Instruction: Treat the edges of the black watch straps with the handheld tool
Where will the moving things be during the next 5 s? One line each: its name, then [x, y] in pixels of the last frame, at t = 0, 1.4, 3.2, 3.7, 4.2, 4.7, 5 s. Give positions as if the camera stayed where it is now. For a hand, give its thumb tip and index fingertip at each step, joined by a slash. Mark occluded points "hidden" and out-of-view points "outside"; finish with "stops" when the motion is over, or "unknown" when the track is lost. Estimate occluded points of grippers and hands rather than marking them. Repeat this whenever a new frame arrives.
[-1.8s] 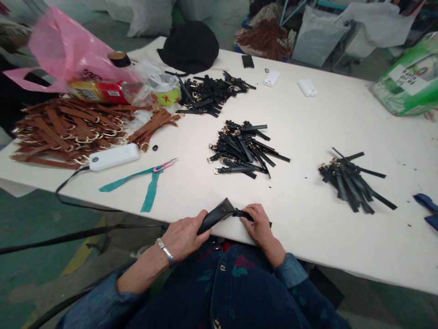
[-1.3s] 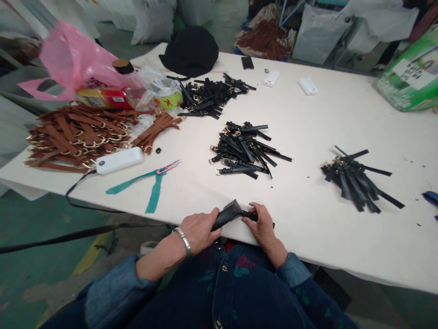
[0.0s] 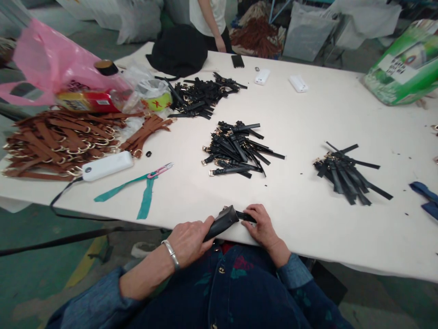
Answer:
black handheld corded trimmer tool: [220, 223] [228, 216] hidden [204, 211] [192, 215] [205, 215] [209, 211]
black watch strap with buckle: [248, 218] [249, 217] [316, 180] hidden hidden hidden hidden
black watch strap with buckle: [229, 171] [229, 171] [229, 171] [230, 170] [234, 198] [239, 209] [240, 210]
left hand: [215, 238]/[213, 227] [222, 231]/[219, 222] unknown
right hand: [245, 222]/[243, 212] [247, 222]/[244, 211] [305, 180]/[305, 172] [235, 173]/[236, 165] [234, 200]/[229, 194] [233, 211]/[233, 205] [233, 210]/[233, 205]

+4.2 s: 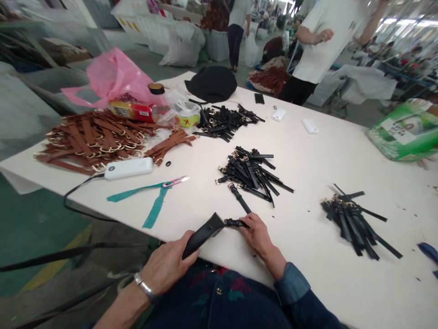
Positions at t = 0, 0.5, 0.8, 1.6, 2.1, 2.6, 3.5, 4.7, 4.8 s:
black handheld corded trimmer tool: [203, 235] [214, 237] [219, 234] [208, 238] [208, 242] [202, 241] [197, 243] [219, 243] [220, 241]
black watch strap with buckle: [240, 224] [244, 236] [244, 237] [242, 237] [240, 235] [239, 237] [236, 224] [247, 242] [248, 242]
left hand: [197, 251]/[197, 241] [210, 251]/[207, 239] [218, 247]/[212, 237] [204, 253]/[198, 245] [204, 259]/[199, 251] [196, 258]/[192, 250] [191, 260]/[189, 251] [213, 258]/[212, 244] [215, 257]/[213, 243]
right hand: [243, 226]/[238, 219] [240, 238]/[240, 231] [240, 238]/[240, 231] [239, 239]/[240, 234] [232, 235]/[231, 223] [231, 235]/[229, 229] [230, 224]/[227, 216] [238, 241]/[239, 231] [239, 241]/[240, 234]

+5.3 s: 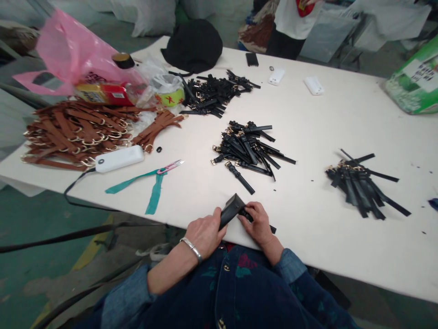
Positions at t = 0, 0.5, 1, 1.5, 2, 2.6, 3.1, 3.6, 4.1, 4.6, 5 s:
black handheld corded trimmer tool: [229, 211] [218, 216] [224, 219] [225, 215] [220, 213] [220, 213] [224, 209] [219, 212] [219, 210] [236, 219] [230, 216]
left hand: [226, 226]/[220, 217] [215, 230]/[209, 221] [220, 233]/[215, 224] [218, 226]/[215, 218] [212, 225]/[210, 215] [213, 222]/[212, 211] [217, 218]/[216, 208] [213, 223]/[210, 214] [213, 221]/[208, 214] [229, 232]/[225, 220] [221, 228]/[220, 217]
right hand: [242, 217]/[242, 209] [243, 217]/[242, 210] [244, 217]/[242, 210] [243, 217]/[241, 213] [243, 217]/[240, 214] [244, 218]/[240, 213] [245, 219]/[240, 212] [244, 219]/[240, 211] [246, 219]/[243, 209] [251, 222]/[250, 213] [252, 222]/[250, 212]

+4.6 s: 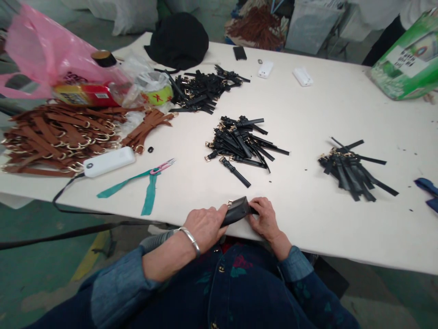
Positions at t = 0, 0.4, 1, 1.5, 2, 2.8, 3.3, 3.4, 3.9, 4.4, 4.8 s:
black handheld corded trimmer tool: [233, 212] [227, 210] [235, 210] [226, 210] [226, 200] [224, 215] [234, 208] [226, 210] [236, 208] [237, 211] [232, 214]
left hand: [226, 225]/[222, 213] [219, 221]/[216, 211] [227, 221]/[225, 212] [219, 222]/[217, 212] [222, 213]/[216, 204] [217, 227]/[213, 217] [227, 220]/[222, 212] [222, 222]/[216, 214] [231, 220]/[226, 211] [231, 223]/[227, 214] [227, 224]/[224, 215]

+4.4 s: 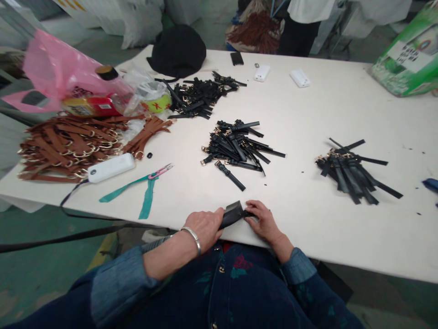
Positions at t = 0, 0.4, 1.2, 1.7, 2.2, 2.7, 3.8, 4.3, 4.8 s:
black handheld corded trimmer tool: [229, 216] [224, 219] [228, 216] [222, 221] [213, 216] [213, 220] [211, 220] [197, 222] [196, 225]
black watch strap with buckle: [249, 214] [249, 215] [249, 214] [248, 215] [247, 214] [247, 213] [243, 216] [338, 167] hidden
left hand: [223, 228]/[220, 219] [219, 229]/[216, 220] [222, 229]/[218, 220] [215, 232]/[212, 224] [210, 229]/[204, 222] [207, 232]/[203, 226] [205, 232]/[203, 226] [192, 236]/[188, 231] [190, 239]/[186, 235]
right hand: [248, 219]/[245, 210] [248, 218]/[245, 211] [248, 219]/[245, 210] [249, 220]/[244, 211] [248, 220]/[244, 211] [241, 218]/[238, 211] [237, 221]/[238, 213] [323, 168]/[334, 159] [225, 181]/[225, 173]

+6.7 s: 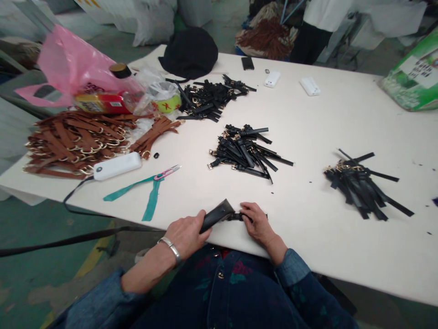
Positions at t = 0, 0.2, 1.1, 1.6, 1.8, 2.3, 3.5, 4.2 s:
black handheld corded trimmer tool: [216, 216] [216, 225] [209, 231] [219, 230] [215, 231] [211, 231] [210, 213] [215, 218]
left hand: [210, 230]/[204, 223] [209, 237]/[204, 228] [202, 243]/[198, 238] [212, 243]/[208, 236] [211, 242]/[205, 236] [205, 244]/[200, 237] [207, 228]/[200, 223] [210, 231]/[203, 227]
right hand: [245, 218]/[238, 212] [244, 219]/[238, 213] [246, 226]/[242, 223] [243, 225]/[238, 218] [241, 226]/[235, 216] [239, 225]/[234, 219] [242, 223]/[237, 218] [247, 224]/[243, 214]

